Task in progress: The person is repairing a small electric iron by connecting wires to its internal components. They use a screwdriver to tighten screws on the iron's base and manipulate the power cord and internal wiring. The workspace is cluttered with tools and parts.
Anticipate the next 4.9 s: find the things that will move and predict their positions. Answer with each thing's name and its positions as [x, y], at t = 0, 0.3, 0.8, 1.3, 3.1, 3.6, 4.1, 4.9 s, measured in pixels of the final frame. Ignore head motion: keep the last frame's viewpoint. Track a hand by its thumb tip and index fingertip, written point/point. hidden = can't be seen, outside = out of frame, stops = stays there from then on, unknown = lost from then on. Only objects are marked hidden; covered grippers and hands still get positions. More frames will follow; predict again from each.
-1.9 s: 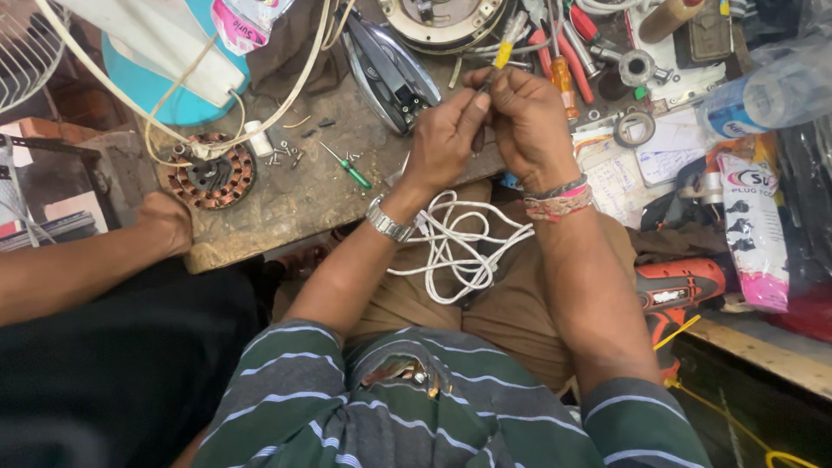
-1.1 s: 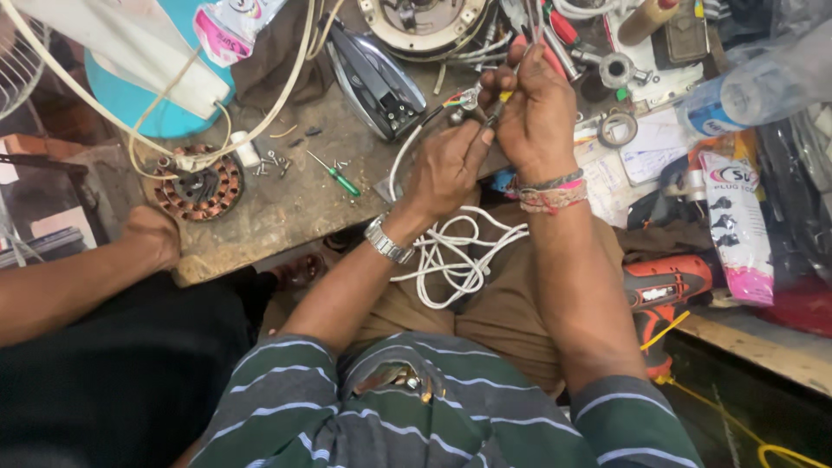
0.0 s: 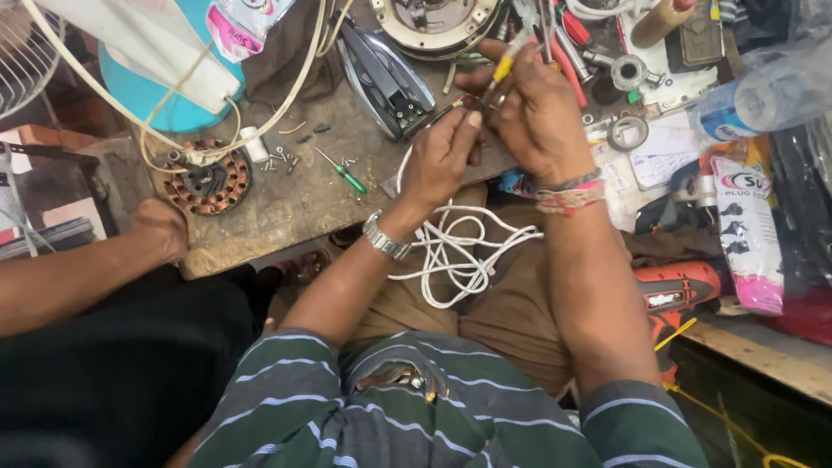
clear tester screwdriver with yellow band: [502, 69] [519, 90] [542, 89] hidden [565, 33] [518, 45] [609, 25] hidden
black rubber cord sleeve: [481, 105] [505, 126] [501, 145] [464, 92] [526, 52] [472, 59] [468, 59] [449, 103]
left hand: [477, 118]/[478, 137] [503, 133]/[497, 136] [492, 164]/[481, 175] [473, 101]/[468, 112] unknown
right hand: [529, 53]/[490, 50] [547, 40]/[526, 58] outside/[588, 22] [479, 65]/[462, 68] [558, 34]/[565, 23] [510, 51]/[512, 39] [589, 21]/[585, 19] [452, 112]/[443, 65]

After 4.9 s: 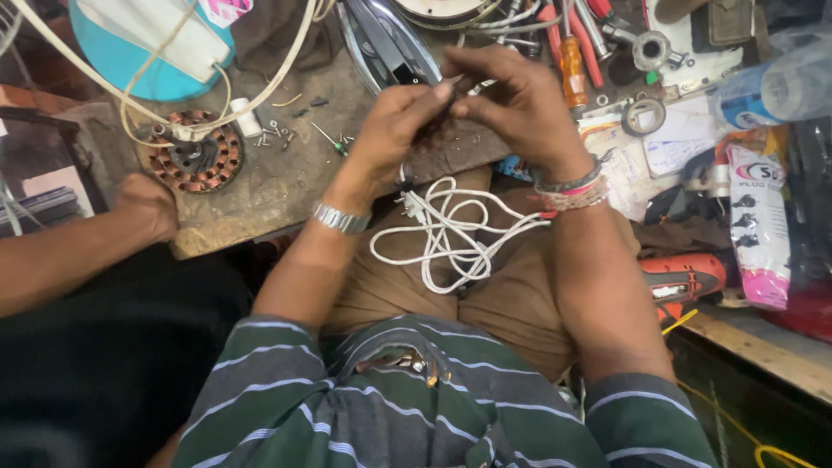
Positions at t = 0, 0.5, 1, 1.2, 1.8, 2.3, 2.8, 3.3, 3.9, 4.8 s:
black rubber cord sleeve: [460, 88] [510, 38] [514, 47] [501, 67] [496, 63] [487, 73] [484, 69] [487, 65] [483, 66] [491, 63]
left hand: [441, 89]/[453, 120] [455, 95]/[457, 80] [464, 87]/[464, 71] [468, 82]/[469, 63] [470, 74]/[468, 69] [474, 71]/[477, 82] [474, 72]/[471, 80] [475, 70]/[470, 75] [478, 72]/[475, 77] [471, 82]/[467, 57]
right hand: [464, 98]/[457, 47] [506, 50]/outside [518, 53]/[528, 33] [510, 75]/[511, 54] [503, 72]/[504, 52] [498, 77]/[499, 57] [494, 76]/[493, 59] [500, 69]/[500, 52] [494, 79]/[492, 63] [500, 76]/[503, 60]

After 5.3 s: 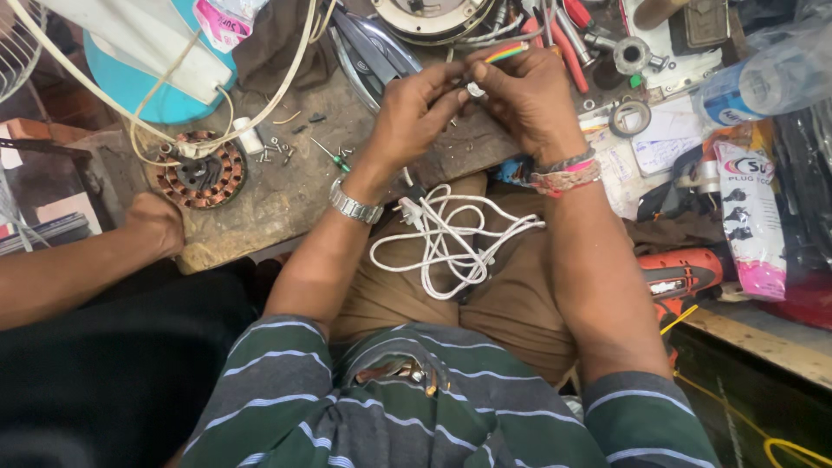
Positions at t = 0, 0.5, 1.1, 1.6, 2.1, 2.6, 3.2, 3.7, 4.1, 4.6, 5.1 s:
black rubber cord sleeve: [463, 77] [463, 68] hidden hidden [427, 96] hidden hidden hidden hidden hidden hidden
left hand: [464, 93]/[469, 66] [458, 82]/[467, 82] [433, 128]/[437, 129] [439, 150]/[446, 131] [424, 131]/[410, 79] [429, 91]/[433, 86] [423, 80]/[430, 86] [428, 83]/[432, 87] [427, 81]/[430, 86] [432, 89]/[429, 92] [441, 93]/[439, 92]
right hand: [476, 67]/[474, 59] [494, 49]/[487, 48] [588, 7]/outside [576, 6]/outside [462, 82]/[456, 73] [470, 110]/[476, 102] [450, 114]/[455, 118] [464, 93]/[470, 90] [463, 58]/[465, 53] [454, 76]/[452, 71] [454, 80]/[453, 71]

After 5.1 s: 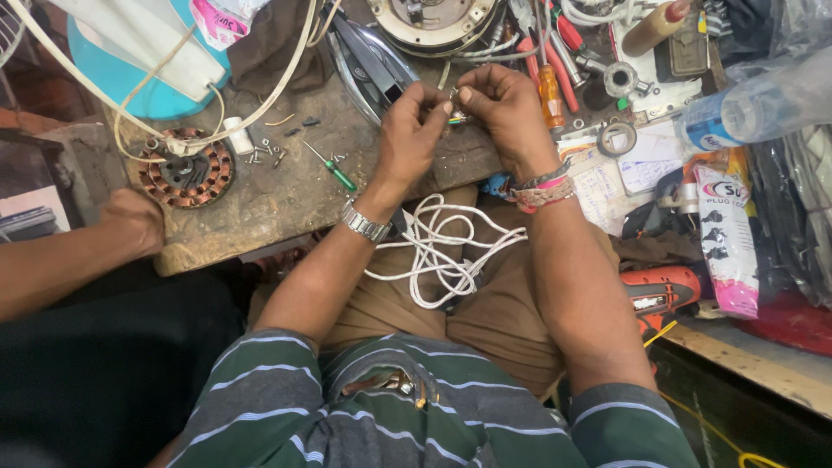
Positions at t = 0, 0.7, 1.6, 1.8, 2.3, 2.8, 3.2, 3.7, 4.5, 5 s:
small chrome and grey electric iron: [372, 68] [372, 68] [386, 67] stops
left hand: [448, 105]/[445, 104] [450, 103]/[451, 101] [403, 120]/[371, 73] [419, 122]/[387, 61] [422, 117]/[399, 60] [423, 120]/[401, 61] [421, 113]/[399, 59] [426, 115]/[400, 60] [415, 113]/[400, 58] [417, 112]/[401, 59]
right hand: [461, 93]/[461, 84] [461, 87]/[457, 91] [439, 106]/[441, 113] [437, 110]/[437, 113] [436, 105]/[436, 110] [433, 103]/[449, 103] [436, 115]/[438, 110] stops

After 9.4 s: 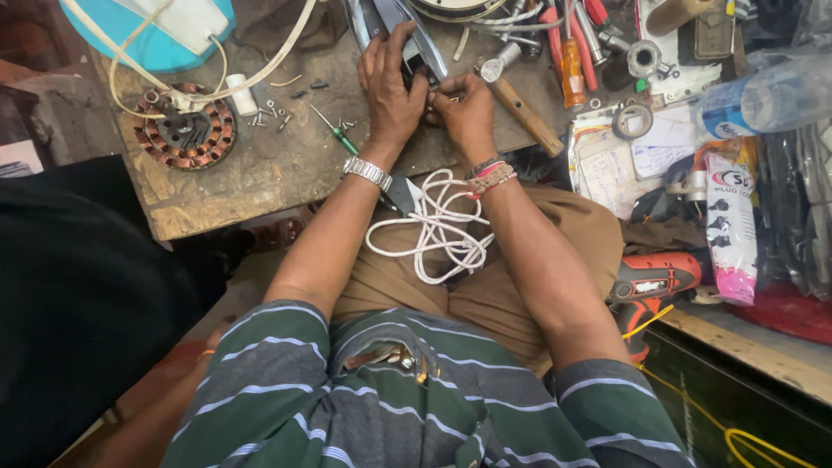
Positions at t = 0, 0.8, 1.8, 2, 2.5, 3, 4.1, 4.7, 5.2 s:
orange-handled screwdriver: [571, 65] [571, 65] [574, 63] [583, 42] [614, 47] [486, 75] [442, 86] [437, 84] [442, 75]
left hand: [420, 73]/[405, 25] [424, 84]/[404, 26] [428, 89]/[407, 30] stops
right hand: [432, 94]/[444, 89] [433, 92]/[449, 87] [554, 90]/[594, 64] [577, 60]/[603, 38] [589, 46]/[710, 12] [465, 83]/[511, 38] [429, 107]/[441, 93] [430, 104]/[443, 89] [431, 81]/[439, 43]

